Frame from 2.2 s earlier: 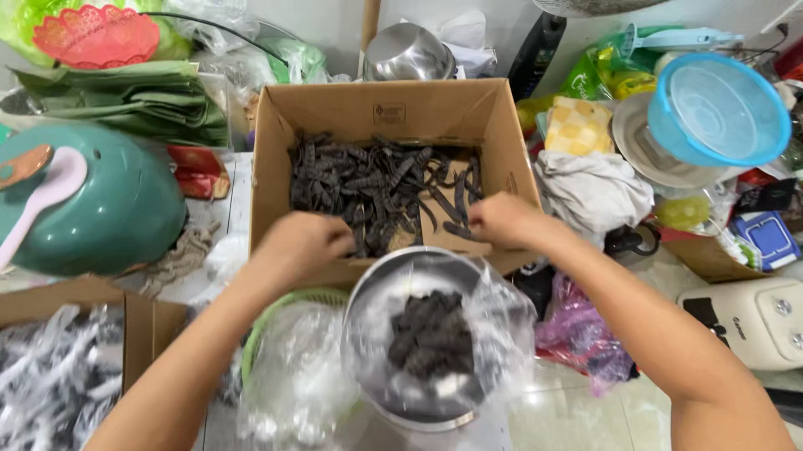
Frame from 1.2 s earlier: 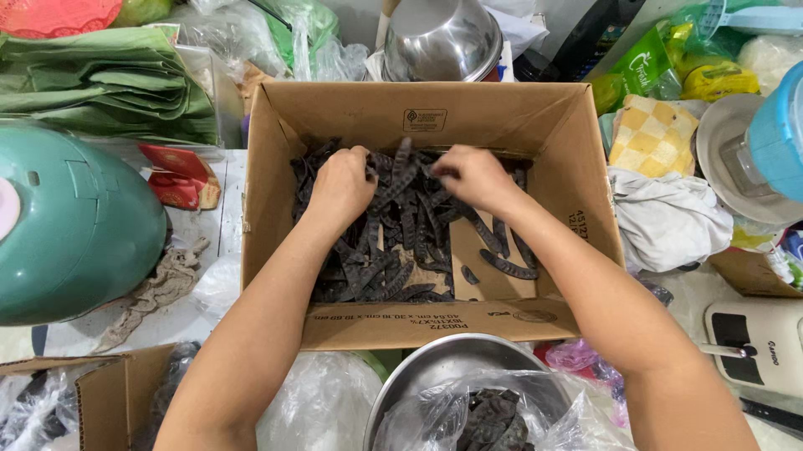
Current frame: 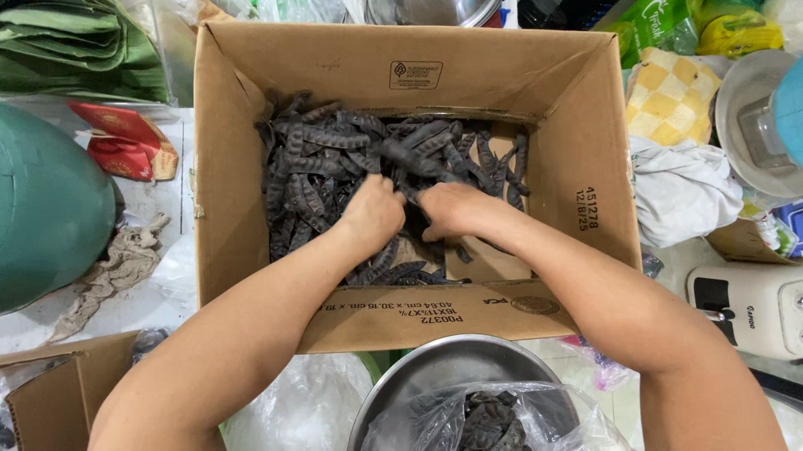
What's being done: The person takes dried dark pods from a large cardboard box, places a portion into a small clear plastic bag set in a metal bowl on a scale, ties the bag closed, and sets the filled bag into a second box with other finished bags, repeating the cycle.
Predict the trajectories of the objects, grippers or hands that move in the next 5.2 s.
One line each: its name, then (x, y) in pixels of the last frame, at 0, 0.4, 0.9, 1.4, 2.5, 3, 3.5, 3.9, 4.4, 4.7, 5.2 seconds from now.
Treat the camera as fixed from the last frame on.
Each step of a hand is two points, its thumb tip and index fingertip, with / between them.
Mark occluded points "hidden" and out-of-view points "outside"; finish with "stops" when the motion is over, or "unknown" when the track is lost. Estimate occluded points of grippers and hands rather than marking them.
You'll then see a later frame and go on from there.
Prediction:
handful of dried dark pods: hidden hidden hidden (426, 145) (437, 139) (427, 154) (415, 186) (419, 150) (416, 140) (416, 121) (429, 105)
left hand: (382, 225)/(383, 217) (350, 170)/(348, 159) (398, 245)/(412, 230) (414, 170)/(405, 152) (417, 187)/(408, 168) (370, 147)/(367, 147) (345, 128)/(330, 115) (372, 104)/(363, 85) (393, 180)/(388, 174) (398, 182)/(395, 168) (386, 174)/(395, 169)
right hand: (432, 239)/(437, 213) (427, 214)/(431, 205) (433, 197)/(435, 179) (439, 153)/(442, 154) (440, 152)/(454, 145) (432, 183)/(442, 175) (416, 213)/(425, 199) (430, 168)/(430, 155) (425, 159)/(428, 148) (425, 144)/(435, 133) (432, 115)/(442, 113)

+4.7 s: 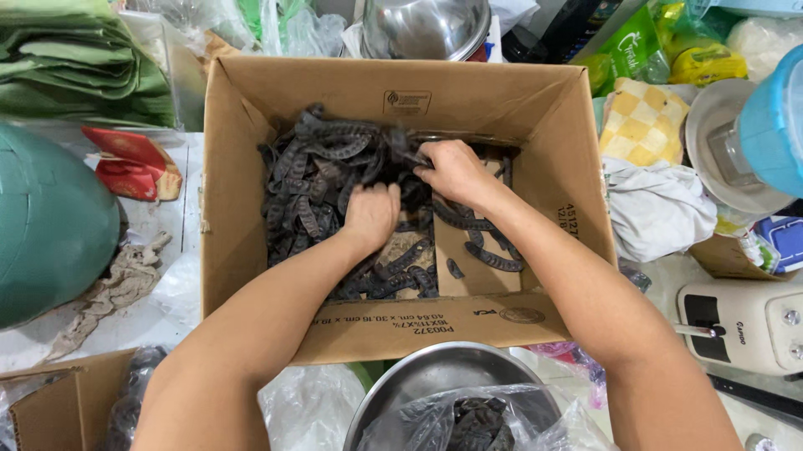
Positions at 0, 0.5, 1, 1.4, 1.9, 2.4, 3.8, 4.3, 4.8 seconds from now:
handful of dried dark pods: (410, 150) (422, 136) (426, 132) (421, 136) (425, 133) (428, 130) (427, 139) (411, 165) (432, 140)
left hand: (394, 207)/(391, 194) (382, 200)/(390, 195) (348, 151)/(340, 138) (403, 260)/(416, 212) (372, 193)/(370, 178) (311, 175)/(313, 175) (381, 212)/(384, 202) (391, 181)/(393, 182) (393, 166)/(403, 159)
right hand: (419, 171)/(428, 161) (424, 146)/(434, 143) (425, 146)/(432, 143) (424, 151)/(431, 145) (429, 147)/(438, 140) (432, 148)/(440, 142) (434, 154)/(440, 142) (422, 171)/(429, 169) (429, 148)/(422, 149)

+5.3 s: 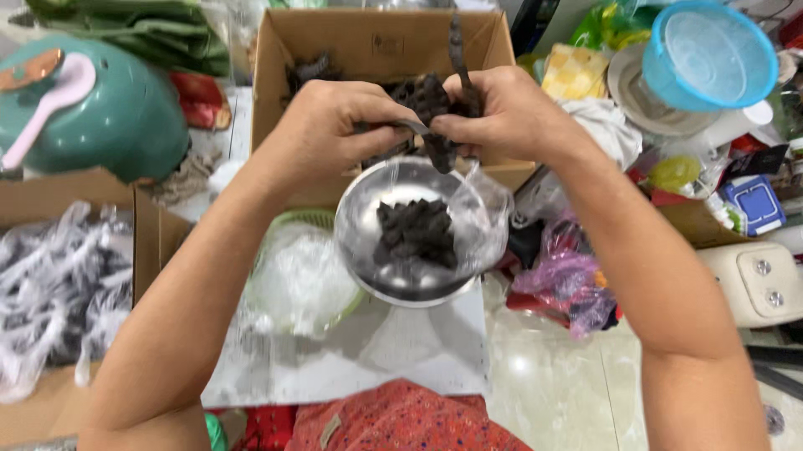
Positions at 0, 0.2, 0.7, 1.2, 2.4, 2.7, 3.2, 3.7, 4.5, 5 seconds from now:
clear plastic bag with dark pods: (420, 231) (420, 231) (414, 229) (427, 212) (410, 208) (411, 198) (404, 207) (411, 199) (425, 182) (407, 184)
handful of dried dark pods: (442, 113) (433, 189) (425, 211) hidden hidden hidden hidden hidden hidden hidden
left hand: (398, 140)/(411, 126) (368, 187)/(379, 170) (386, 197)/(388, 181) (397, 205)/(393, 203) (323, 189)/(326, 181) (347, 119)/(364, 108) (454, 139)/(443, 131) (462, 99)/(463, 127) (427, 127)/(424, 113) (395, 74)/(432, 41)
right hand: (439, 128)/(441, 123) (448, 203)/(444, 185) (449, 218)/(439, 207) (471, 206)/(451, 197) (495, 155)/(488, 139) (514, 116)/(520, 102) (418, 100)/(402, 55) (470, 114)/(467, 93) (440, 148)/(428, 97) (434, 161)/(430, 79)

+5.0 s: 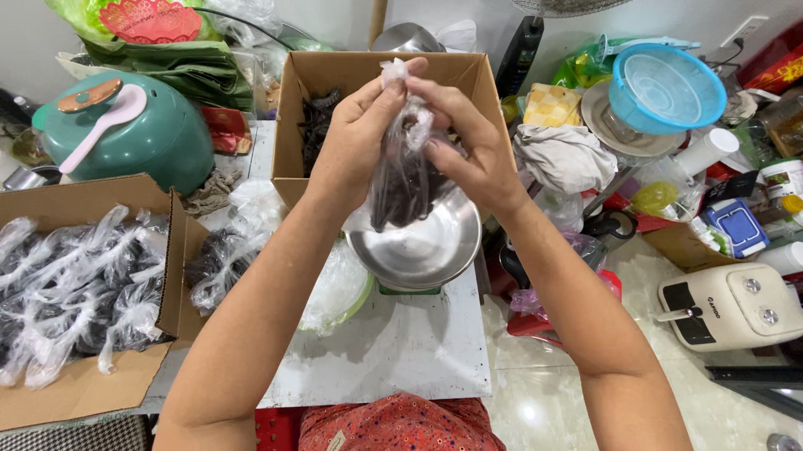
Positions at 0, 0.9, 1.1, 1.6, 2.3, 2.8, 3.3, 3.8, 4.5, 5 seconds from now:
clear plastic bag with dark pods: (405, 182) (395, 217) (397, 200) (393, 204) (398, 168) (238, 124) (123, 296) (218, 319) (170, 346) (170, 346)
empty clear plastic bag: hidden hidden hidden hidden hidden hidden hidden hidden (320, 272) (301, 251)
left hand: (395, 85)/(423, 64) (402, 100)/(437, 90) (379, 99)/(411, 91) (380, 100)/(416, 102) (322, 108)/(349, 110) (266, 157)/(250, 120) (170, 313)/(169, 299) (250, 331)/(209, 324) (264, 295)/(260, 279) (279, 290)/(253, 249)
right hand: (427, 153)/(421, 87) (419, 152)/(414, 144) (440, 123)/(436, 117) (418, 144)/(418, 131) (468, 102)/(466, 102) (269, 127)/(281, 57) (184, 278)/(171, 248) (330, 270)/(316, 258) (327, 256)/(329, 254) (319, 235)/(314, 236)

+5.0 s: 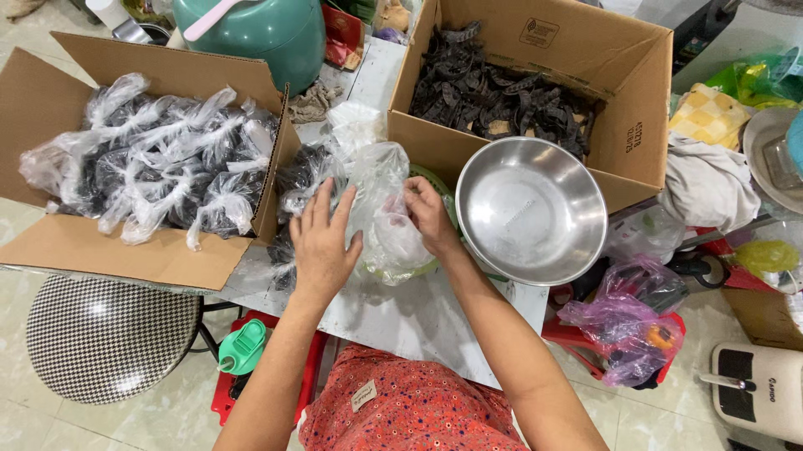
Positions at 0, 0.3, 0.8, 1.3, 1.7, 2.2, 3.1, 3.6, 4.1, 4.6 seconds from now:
empty clear plastic bag: (383, 200) (361, 215) (439, 100) (624, 213) (520, 203) (554, 243) (529, 209) (531, 248) (521, 225) (512, 258)
left hand: (357, 235)/(347, 188) (334, 210)/(331, 197) (393, 131)/(412, 110) (533, 149)/(565, 121) (537, 185)/(610, 137) (555, 145)/(590, 110) (474, 214)/(548, 138) (513, 242)/(525, 241) (486, 260)/(479, 248) (482, 287)/(468, 264)
right hand: (406, 191)/(400, 190) (396, 194)/(383, 194) (518, 164)/(505, 137) (555, 219)/(549, 202) (582, 219)/(575, 204) (585, 227)/(601, 200) (573, 215)/(576, 188) (572, 266)/(557, 232) (556, 285)/(529, 261) (551, 285)/(550, 265)

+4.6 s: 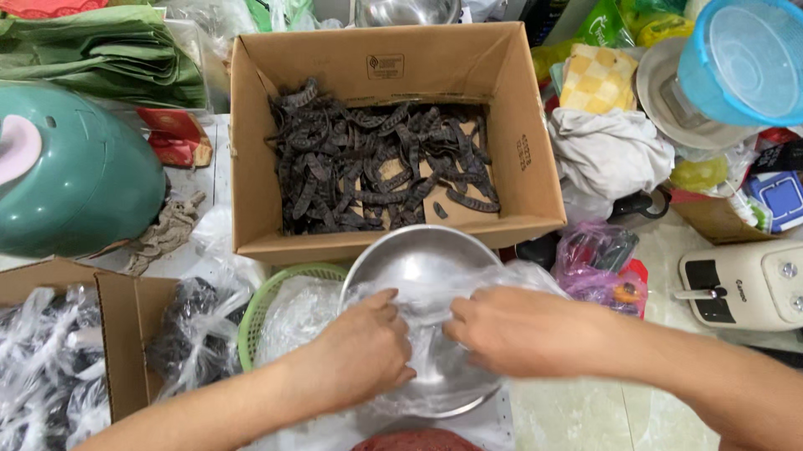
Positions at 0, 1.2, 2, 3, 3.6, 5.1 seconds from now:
empty clear plastic bag: (433, 326) (462, 294) stops
small bunch of dried dark pods: hidden hidden hidden (433, 114) (407, 172) (391, 98)
left hand: (410, 380)/(388, 356) (379, 211)/(360, 195) (364, 182)/(361, 180) (378, 198)/(384, 189) (379, 161)/(381, 156) (373, 86)/(372, 88)
right hand: (474, 365)/(467, 339) (408, 250)/(402, 241) (425, 180)/(390, 162) (434, 124)/(446, 113) (417, 200)/(416, 167) (399, 96)/(399, 107)

